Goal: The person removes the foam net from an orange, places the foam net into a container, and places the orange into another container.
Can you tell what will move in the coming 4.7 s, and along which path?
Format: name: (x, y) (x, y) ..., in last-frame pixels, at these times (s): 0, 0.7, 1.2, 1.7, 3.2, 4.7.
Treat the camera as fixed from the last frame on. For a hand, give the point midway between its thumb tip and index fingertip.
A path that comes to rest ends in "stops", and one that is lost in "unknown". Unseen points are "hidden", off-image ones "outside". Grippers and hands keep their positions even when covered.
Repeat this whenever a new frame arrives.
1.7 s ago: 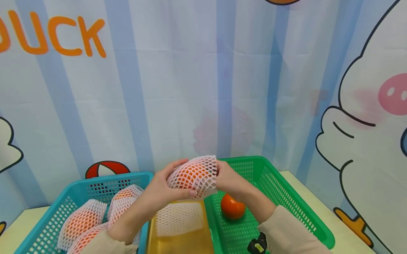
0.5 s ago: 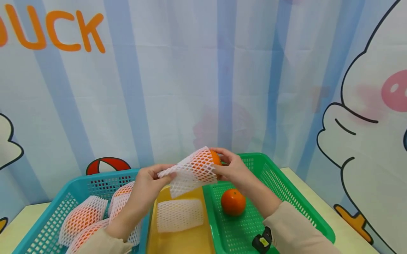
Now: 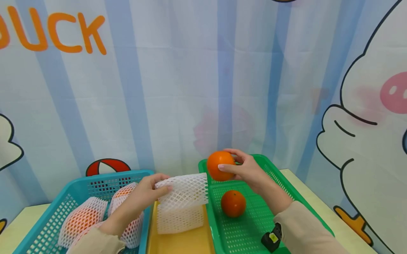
orange: (221, 166) (242, 178) (254, 189) (258, 200) (264, 201) (264, 201)
white foam net: (183, 191) (182, 215) (182, 226) (182, 234) (182, 239) (182, 239)
left hand: (176, 180) (176, 200) (177, 215) (177, 222) (171, 210) (107, 219)
right hand: (219, 155) (235, 169) (244, 181) (246, 190) (259, 183) (293, 191)

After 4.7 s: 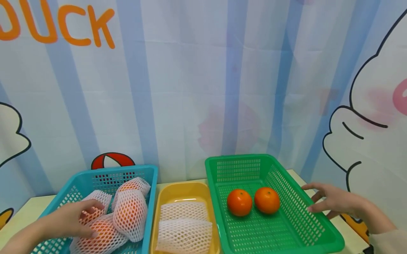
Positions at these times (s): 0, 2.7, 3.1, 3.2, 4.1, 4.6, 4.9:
orange: (101, 234) (88, 223) (87, 216) (87, 213) (95, 204) (103, 200) (109, 199)
white foam net: (102, 236) (95, 225) (94, 217) (94, 215) (102, 205) (110, 202) (116, 201)
left hand: (110, 213) (105, 214) (104, 208) (104, 205) (111, 196) (120, 192) (125, 190)

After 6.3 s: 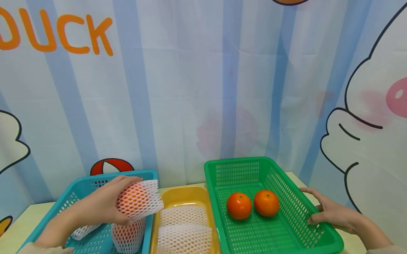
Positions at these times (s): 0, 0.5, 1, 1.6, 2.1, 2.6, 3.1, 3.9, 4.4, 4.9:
orange: (132, 201) (140, 200) (142, 200) (145, 200) (151, 197) (155, 197) (164, 194) (179, 192) (187, 192) (192, 191)
white foam net: (140, 200) (147, 199) (149, 199) (151, 199) (158, 196) (163, 196) (171, 193) (186, 191) (194, 191) (199, 190)
left hand: (145, 194) (151, 193) (153, 193) (155, 193) (162, 190) (165, 189) (172, 188) (186, 186) (192, 186) (197, 186)
right hand: (296, 197) (297, 195) (300, 189) (286, 178) (265, 170) (248, 168) (237, 170) (219, 173) (212, 179) (207, 179)

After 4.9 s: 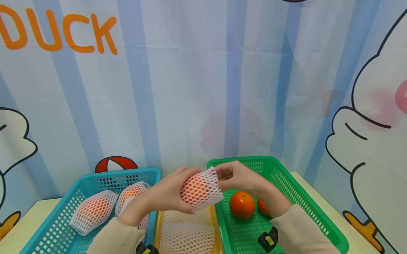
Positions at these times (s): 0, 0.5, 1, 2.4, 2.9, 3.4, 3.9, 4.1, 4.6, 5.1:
orange: (195, 190) (199, 186) (201, 183) (189, 202) (200, 188) (200, 180) (208, 178) (213, 178) (226, 187) (237, 207)
white foam net: (202, 189) (204, 185) (205, 181) (188, 199) (197, 188) (197, 179) (200, 178) (199, 180) (188, 198) (184, 206)
left hand: (200, 185) (203, 181) (205, 177) (189, 184) (191, 176) (190, 165) (192, 167) (190, 173) (182, 187) (179, 194)
right hand: (210, 178) (206, 177) (204, 173) (211, 173) (213, 180) (206, 171) (208, 168) (212, 168) (220, 177) (228, 198)

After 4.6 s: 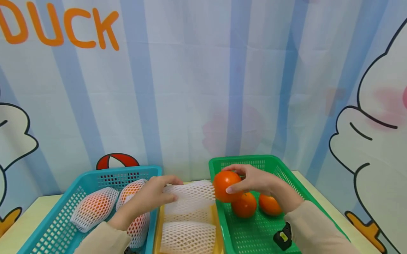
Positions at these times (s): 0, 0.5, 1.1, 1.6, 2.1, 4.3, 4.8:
orange: (228, 186) (239, 207) (240, 219) (242, 224) stops
white foam net: (189, 196) (185, 205) stops
left hand: (183, 186) (180, 192) (163, 189) (140, 191) (115, 191) unknown
right hand: (222, 176) (229, 197) (230, 213) (228, 214) (238, 201) (294, 200) (295, 198)

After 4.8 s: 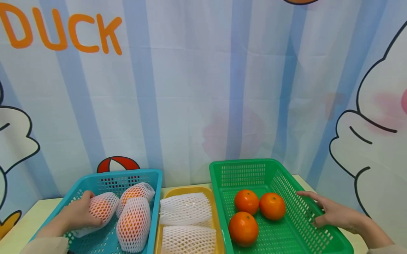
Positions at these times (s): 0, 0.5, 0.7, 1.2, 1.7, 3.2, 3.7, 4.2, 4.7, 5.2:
orange: (99, 210) (95, 203) (98, 200) (105, 192) (108, 187) (128, 186) (135, 186) (139, 189) (148, 190) (156, 192)
white foam net: (101, 210) (98, 204) (100, 200) (109, 192) (113, 188) (133, 184) (140, 185) (144, 188) (153, 189) (160, 191)
left hand: (108, 203) (105, 197) (106, 193) (114, 187) (119, 184) (137, 180) (143, 182) (149, 183) (156, 184) (163, 186)
right hand: (296, 202) (301, 198) (301, 199) (301, 199) (301, 199) (300, 199) (301, 199) (302, 197) (306, 189) (298, 182)

